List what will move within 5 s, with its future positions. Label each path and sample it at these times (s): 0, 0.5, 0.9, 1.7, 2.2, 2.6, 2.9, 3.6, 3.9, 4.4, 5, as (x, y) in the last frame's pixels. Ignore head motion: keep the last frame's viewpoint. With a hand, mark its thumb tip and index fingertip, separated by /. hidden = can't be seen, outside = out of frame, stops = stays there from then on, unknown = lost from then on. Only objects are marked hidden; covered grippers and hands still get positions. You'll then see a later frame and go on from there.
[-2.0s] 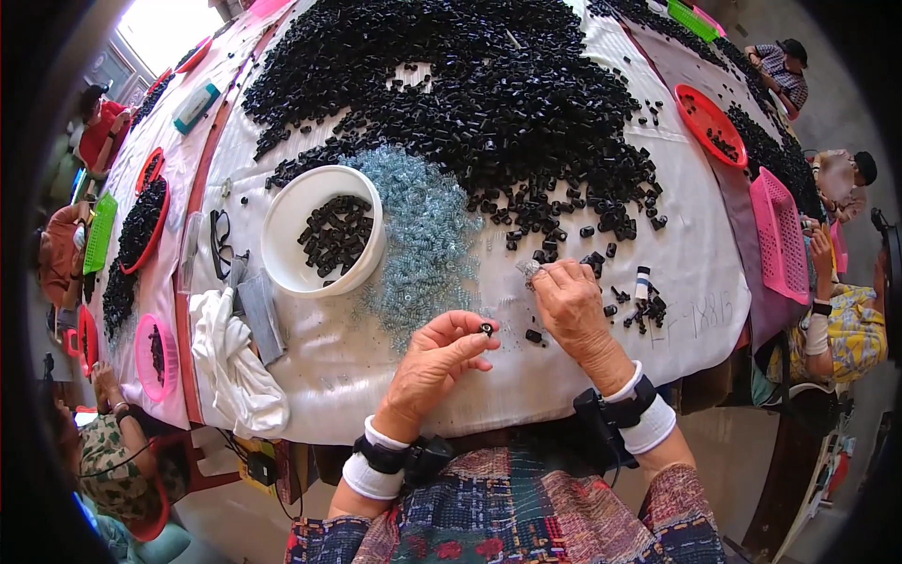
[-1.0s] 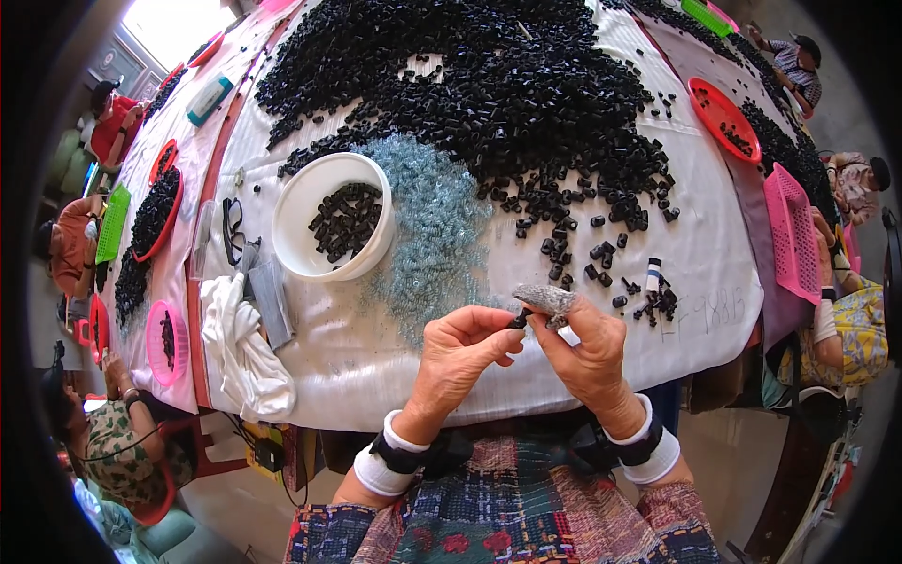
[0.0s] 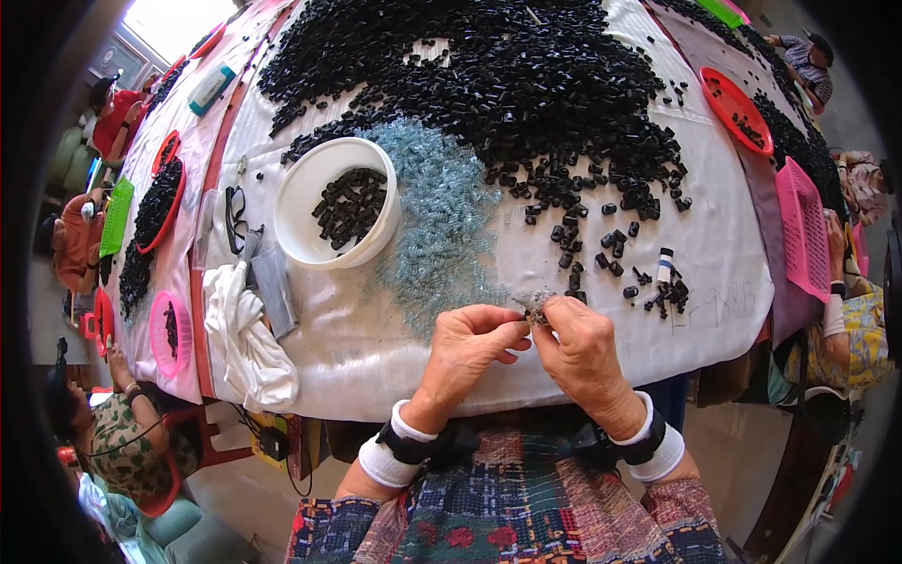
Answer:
gray tape-wrapped pointed tool: (534, 305) (532, 300) (534, 307) (536, 306) (546, 289) (591, 244) (567, 230) (517, 280) (558, 249) (558, 273) (536, 290)
small black plastic cap: hidden hidden hidden hidden hidden hidden hidden (485, 295) (490, 297) (508, 298) (524, 308)
left hand: (522, 322)/(523, 319) (514, 314)/(521, 315) (515, 317)/(524, 320) (519, 322)/(521, 324) (511, 311)/(520, 319) (331, 207)/(371, 204) (442, 264)/(458, 260) (464, 288)/(475, 281) (472, 287)/(487, 281) (496, 298)/(509, 286) (520, 316)/(521, 300)
right hand: (541, 326)/(544, 316) (515, 346)/(524, 304) (519, 341)/(530, 313) (522, 339)/(536, 321) (526, 334)/(540, 310) (578, 270)/(588, 257) (563, 264)/(569, 244) (526, 301)/(519, 286) (548, 294)/(541, 264) (552, 300)/(547, 272) (547, 315)/(538, 293)

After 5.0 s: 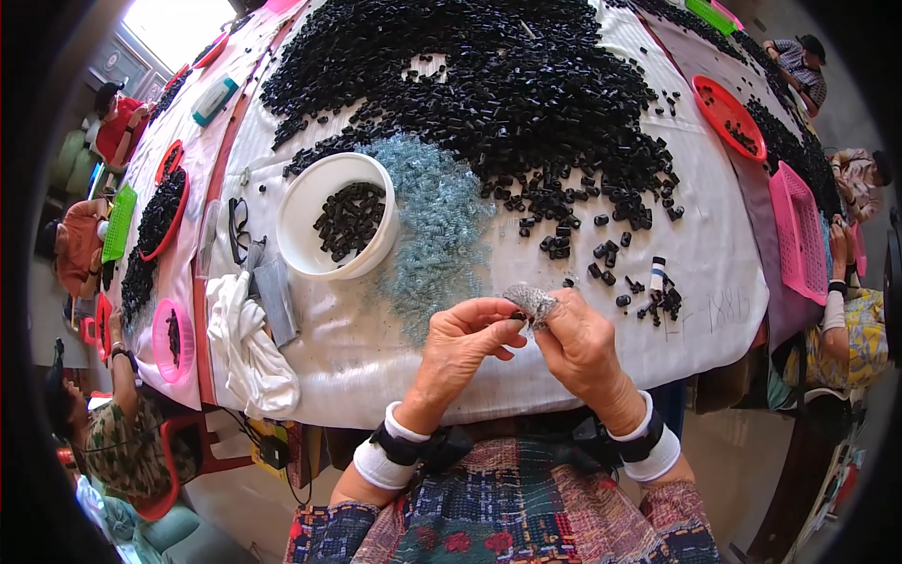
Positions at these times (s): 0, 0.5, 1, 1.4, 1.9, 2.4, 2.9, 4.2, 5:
gray tape-wrapped pointed tool: (530, 299) (544, 294) (608, 270) (582, 260) (565, 251) (578, 279) (567, 289) (529, 304) (530, 313)
small black plastic cap: (519, 317) (520, 314) (509, 313) (522, 331) (518, 315) (530, 316) (530, 319) (524, 326) (527, 334)
left hand: (515, 324)/(516, 309) (515, 324)/(516, 309) (503, 322)/(507, 311) (515, 339)/(522, 330) (513, 325)/(515, 312) (523, 326)/(526, 313) (529, 329)/(527, 315) (514, 316)/(521, 318) (516, 325)/(523, 329)
right hand: (541, 323)/(532, 302) (545, 324)/(536, 296) (606, 292)/(603, 280) (579, 283)/(581, 275) (569, 283)/(571, 264) (551, 311)/(559, 280) (547, 311)/(553, 291) (514, 349)/(524, 309) (520, 342)/(534, 328)

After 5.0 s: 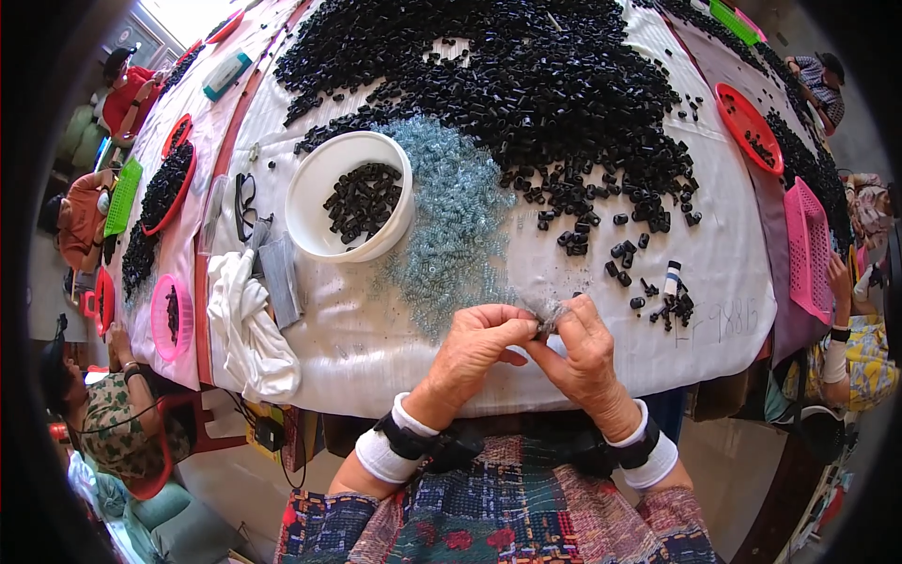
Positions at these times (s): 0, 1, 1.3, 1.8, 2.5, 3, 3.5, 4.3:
gray tape-wrapped pointed tool: (544, 309) (553, 322) (549, 297) (559, 204) (539, 278) (518, 289) (563, 272) (537, 296)
small black plastic cap: (540, 330) (543, 335) (525, 313) hidden hidden hidden hidden hidden
left hand: (529, 320)/(536, 324) (537, 336)/(539, 336) (522, 324)/(526, 326) (360, 211)/(385, 204) (458, 298)/(470, 291) (464, 303)/(476, 298) (507, 318)/(518, 313) (503, 318)/(512, 317)
right hand: (531, 337)/(548, 324) (539, 345)/(551, 330) (530, 343)/(543, 298) (562, 235)/(563, 211) (553, 307)/(544, 286) (526, 312)/(520, 297) (565, 290)/(565, 280) (542, 316)/(538, 297)

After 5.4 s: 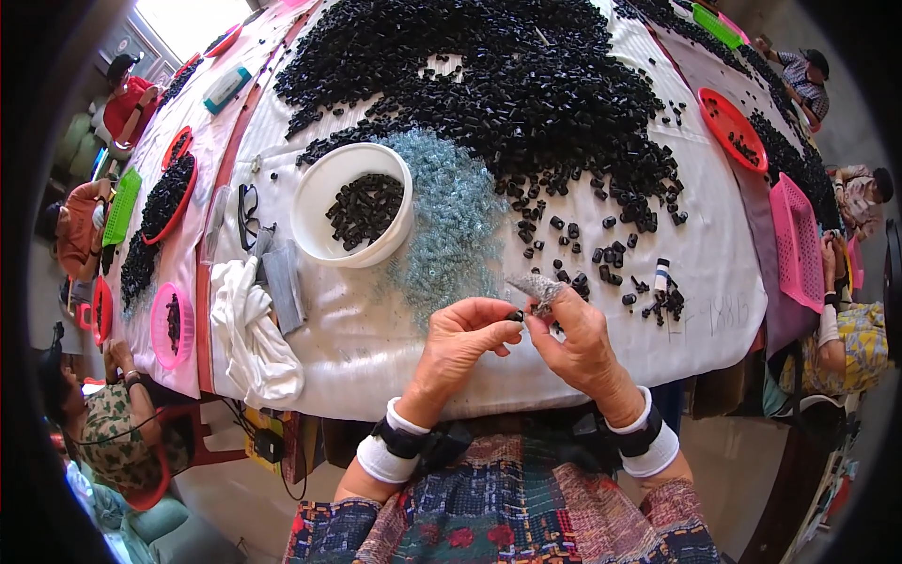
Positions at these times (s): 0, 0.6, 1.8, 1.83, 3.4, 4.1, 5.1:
gray tape-wrapped pointed tool: (537, 288) (545, 301) (583, 286) (588, 286) (542, 299) (546, 306) (553, 290)
small black plastic cap: (514, 317) (528, 321) stops
right hand: (539, 321)/(533, 289) (553, 329)/(546, 309) (558, 319)/(560, 298) (564, 313)/(565, 293) (546, 324)/(541, 301) (552, 325)/(550, 313) (541, 324)/(547, 302)

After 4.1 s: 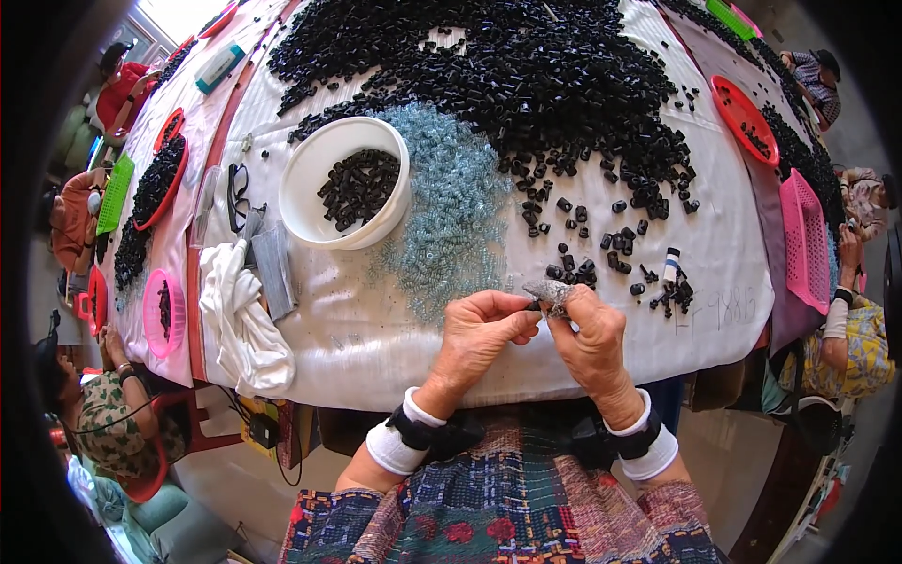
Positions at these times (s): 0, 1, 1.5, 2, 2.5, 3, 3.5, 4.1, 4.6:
gray tape-wrapped pointed tool: (550, 293) (558, 277) (536, 292) (543, 295) (543, 302) (565, 253) (537, 253) (541, 286) (589, 244)
left hand: (532, 314)/(531, 303) (524, 304)/(526, 304) (521, 302)/(529, 301) (526, 310)/(529, 310) (531, 314)/(535, 320) (340, 185)/(378, 187) (503, 281)/(508, 276) (499, 299)/(507, 302) (503, 299)/(509, 298)
right hand: (556, 314)/(555, 301) (544, 313)/(551, 290) (518, 328)/(531, 293) (528, 325)/(539, 299) (528, 326)/(539, 303) (564, 279)/(567, 260) (549, 281)/(546, 266) (547, 304)/(544, 291) (566, 276)/(568, 261)

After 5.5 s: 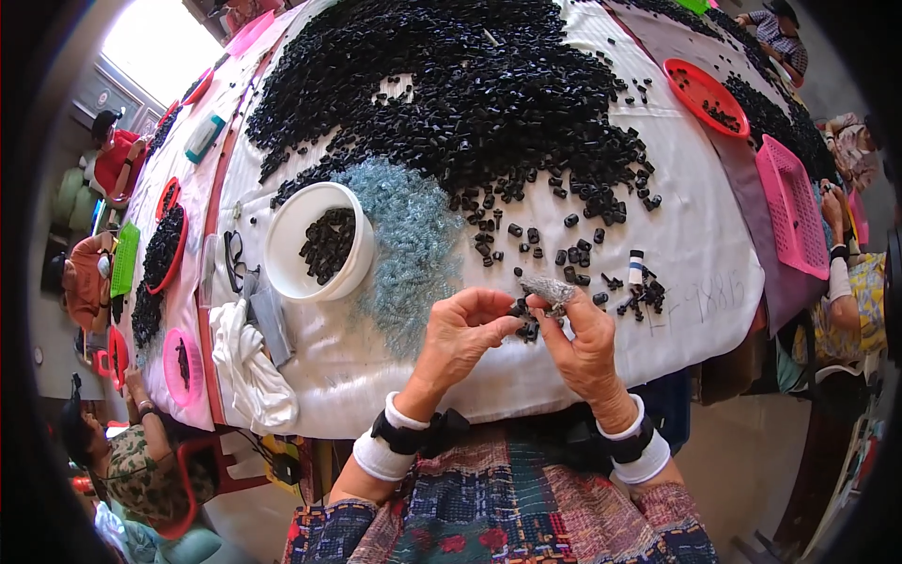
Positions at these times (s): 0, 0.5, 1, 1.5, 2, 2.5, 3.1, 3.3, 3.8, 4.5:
gray tape-wrapped pointed tool: (548, 289) (520, 314) (523, 308) (523, 311) (537, 301) (512, 323) (553, 264) (537, 255) (537, 251) (523, 276)
small black plastic cap: (517, 309) (508, 328) (499, 328) (498, 330) (496, 330) (496, 331) (499, 330) (499, 329) (497, 327) (491, 324)
left hand: (515, 321)/(509, 308) (509, 338)/(507, 322) (499, 337)/(497, 323) (499, 340)/(495, 327) (496, 341)/(492, 328) (495, 339)/(495, 326) (495, 339)/(495, 327) (493, 340)/(496, 328) (491, 337)/(494, 326) (485, 334)/(485, 323)
right hand: (545, 314)/(539, 293) (529, 332)/(515, 310) (517, 328)/(507, 307) (516, 335)/(512, 315) (520, 328)/(516, 308) (512, 338)/(504, 320) (553, 289)/(548, 273) (541, 277)/(538, 264) (531, 274)/(536, 264) (515, 302)/(512, 292)

